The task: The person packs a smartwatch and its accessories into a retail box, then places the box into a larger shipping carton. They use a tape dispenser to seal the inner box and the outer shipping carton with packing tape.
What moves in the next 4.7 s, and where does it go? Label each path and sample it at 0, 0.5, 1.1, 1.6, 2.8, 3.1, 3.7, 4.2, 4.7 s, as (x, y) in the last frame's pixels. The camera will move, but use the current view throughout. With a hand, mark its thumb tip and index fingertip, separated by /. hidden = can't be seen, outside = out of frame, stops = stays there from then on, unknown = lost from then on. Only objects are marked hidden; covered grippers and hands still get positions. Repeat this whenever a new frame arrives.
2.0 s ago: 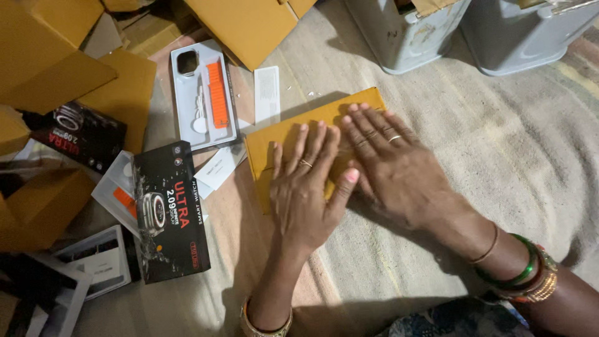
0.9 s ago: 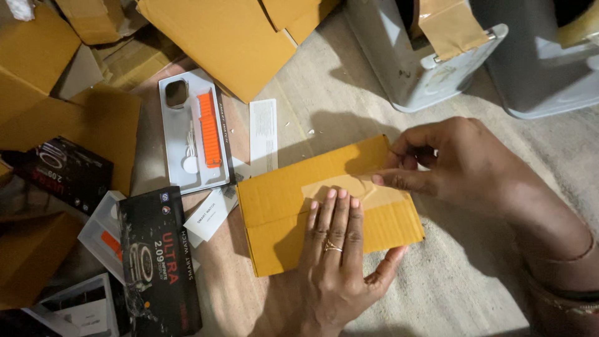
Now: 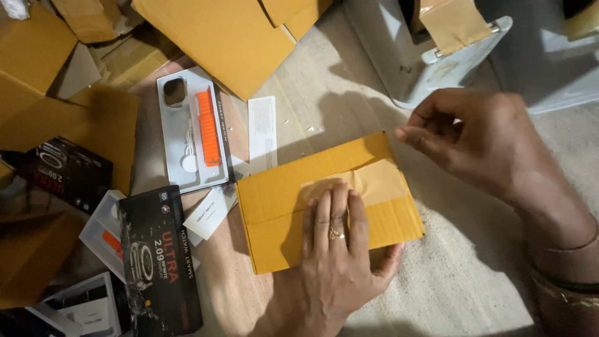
brown packing tape strip: hidden hidden hidden hidden hidden hidden (458, 70) (487, 83) (307, 181)
left hand: (398, 240)/(351, 192) (426, 220)/(389, 157) (422, 231)/(316, 160) (401, 226)/(302, 187) (413, 60)/outside (374, 40)/outside (432, 47)/outside (416, 57)/outside (296, 30)/(319, 33)
right hand: (407, 135)/(421, 127) (396, 119)/(402, 117) (338, 190)/(353, 105) (376, 142)/(378, 107) (399, 182)/(381, 186) outside/(463, 5) (473, 81)/(474, 94) (501, 95)/(508, 92) (316, 175)/(306, 176)

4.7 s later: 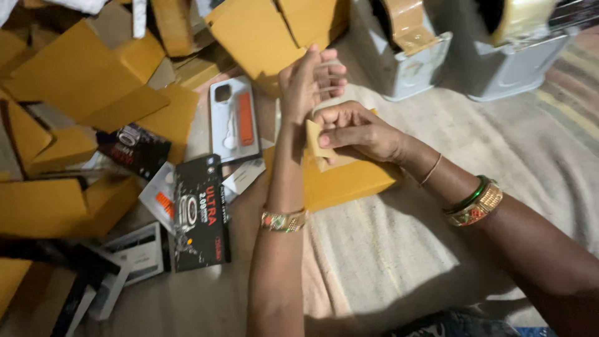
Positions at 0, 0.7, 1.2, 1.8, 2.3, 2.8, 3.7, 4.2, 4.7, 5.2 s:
brown packing tape strip: (318, 146) (323, 160) (308, 162) (303, 158) (304, 163) (304, 163) (305, 167) (295, 169) hidden hidden
left hand: (314, 48)/(330, 53) (305, 162)/(301, 143) (280, 169)/(275, 159) (276, 167)/(245, 144) (280, 171)/(251, 149) (279, 171)/(264, 160) (283, 174)/(258, 161) (279, 174)/(261, 168) (300, 161)/(291, 141) (341, 173)/(305, 135)
right hand: (325, 140)/(317, 143) (344, 164)/(331, 161) (326, 153)/(323, 138) (324, 146)/(324, 120) (325, 156)/(333, 125) (326, 157)/(338, 130) (327, 162)/(341, 114) (308, 184)/(304, 167) (297, 214)/(288, 193) (324, 202)/(313, 156)

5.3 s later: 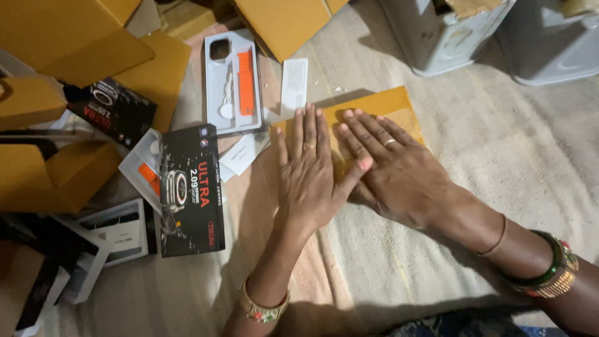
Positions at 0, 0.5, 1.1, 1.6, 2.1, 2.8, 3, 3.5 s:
left hand: (364, 167)/(315, 115) (353, 191)/(282, 143) (334, 186)/(300, 133) (348, 188)/(290, 140) (335, 191)/(298, 127) (296, 149)/(283, 147) (295, 148)/(276, 150) (294, 163)/(289, 147)
right hand: (344, 184)/(340, 128) (357, 161)/(379, 107) (315, 187)/(315, 132) (365, 177)/(382, 115) (309, 188)/(307, 138) (384, 146)/(385, 111) (386, 123)/(400, 99) (385, 130)/(385, 109)

